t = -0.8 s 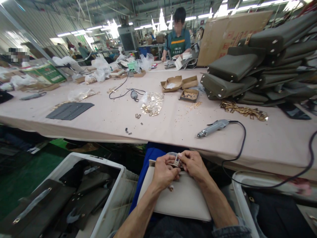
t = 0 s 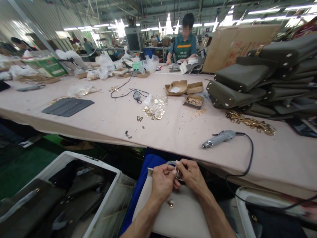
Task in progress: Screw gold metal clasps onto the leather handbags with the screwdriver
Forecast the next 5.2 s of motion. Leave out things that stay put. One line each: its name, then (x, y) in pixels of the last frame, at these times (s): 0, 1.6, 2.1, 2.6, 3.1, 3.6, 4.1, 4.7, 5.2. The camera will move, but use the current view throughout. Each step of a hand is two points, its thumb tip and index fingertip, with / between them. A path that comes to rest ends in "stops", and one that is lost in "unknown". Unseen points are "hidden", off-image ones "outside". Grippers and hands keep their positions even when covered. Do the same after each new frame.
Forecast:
beige leather handbag: (172, 213) hidden hidden (148, 180) (168, 203) (166, 200) (166, 200) stops
gold metal clasp: hidden hidden hidden hidden (158, 122) (168, 146) (170, 163) (170, 164) (172, 165)
right hand: (176, 160)/(179, 172) (161, 115)/(160, 116) (157, 118)/(157, 117) (158, 117)/(156, 119) (160, 125)/(159, 126) (167, 143)/(167, 139) (170, 156)/(170, 156) (170, 159)/(170, 158) (171, 160)/(170, 159)

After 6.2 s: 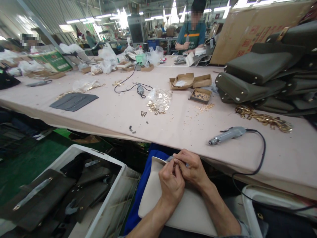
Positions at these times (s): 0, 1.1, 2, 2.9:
beige leather handbag: (177, 201) (177, 202) (179, 202) (170, 203)
gold metal clasp: hidden (180, 167) hidden (174, 161)
left hand: (177, 164)/(181, 161) (183, 166)/(186, 168) (176, 166)/(181, 172) (174, 161)/(179, 165)
right hand: (178, 159)/(171, 158) (181, 164)/(179, 166) (175, 162)/(174, 165) (222, 133)/(243, 139)

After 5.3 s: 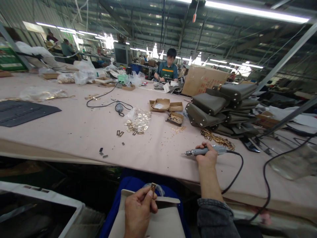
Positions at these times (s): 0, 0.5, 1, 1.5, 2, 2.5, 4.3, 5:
beige leather handbag: (155, 219) (153, 219) (153, 219) (152, 220) (151, 221) (145, 229) (122, 229) (143, 220)
gray corded electric screwdriver: (206, 151) (195, 152) (193, 149) (193, 150) (193, 150) (196, 151) (162, 216) (189, 146)
left hand: (155, 188)/(156, 188) (155, 186)/(157, 187) (154, 187)/(156, 189) (153, 187)/(156, 189) (153, 187)/(156, 189) (153, 186)/(156, 191) (159, 196)/(160, 205) (154, 194)/(154, 183)
right hand: (205, 143)/(208, 144) (193, 144)/(196, 147) (191, 141)/(194, 144) (191, 141)/(194, 144) (190, 142)/(194, 144) (193, 144)/(196, 147) outside/(151, 226) (186, 138)/(190, 139)

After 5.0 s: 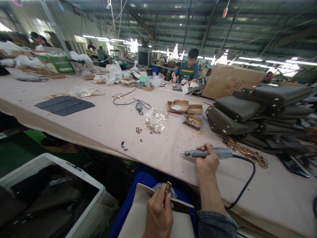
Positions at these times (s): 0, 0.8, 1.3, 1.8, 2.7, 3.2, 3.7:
beige leather handbag: (156, 218) (156, 215) (156, 215) (157, 217) (159, 237) (157, 236) (161, 225)
gray corded electric screwdriver: (210, 153) (205, 154) (207, 156) (210, 157) (204, 187) (199, 191) (193, 195)
left hand: (168, 195)/(169, 184) (169, 193)/(171, 185) (169, 192)/(170, 185) (167, 191)/(170, 182) (165, 187)/(172, 191) (166, 187)/(173, 192) (173, 195)/(173, 200)
right hand: (206, 144)/(211, 146) (203, 144)/(206, 148) (205, 146)/(209, 149) (208, 146)/(211, 150) (190, 175)/(192, 174) unknown

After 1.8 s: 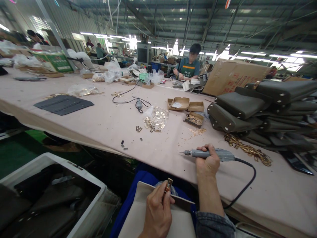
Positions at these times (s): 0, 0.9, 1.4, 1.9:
beige leather handbag: (158, 216) (160, 236) (158, 234) (162, 223)
gray corded electric screwdriver: (212, 155) (206, 187) (201, 191) (195, 196)
left hand: (168, 189)/(171, 180) (166, 185)/(173, 189) (167, 186)/(174, 190) (174, 194)/(174, 198)
right hand: (209, 143)/(213, 147) (191, 175)/(194, 173) unknown

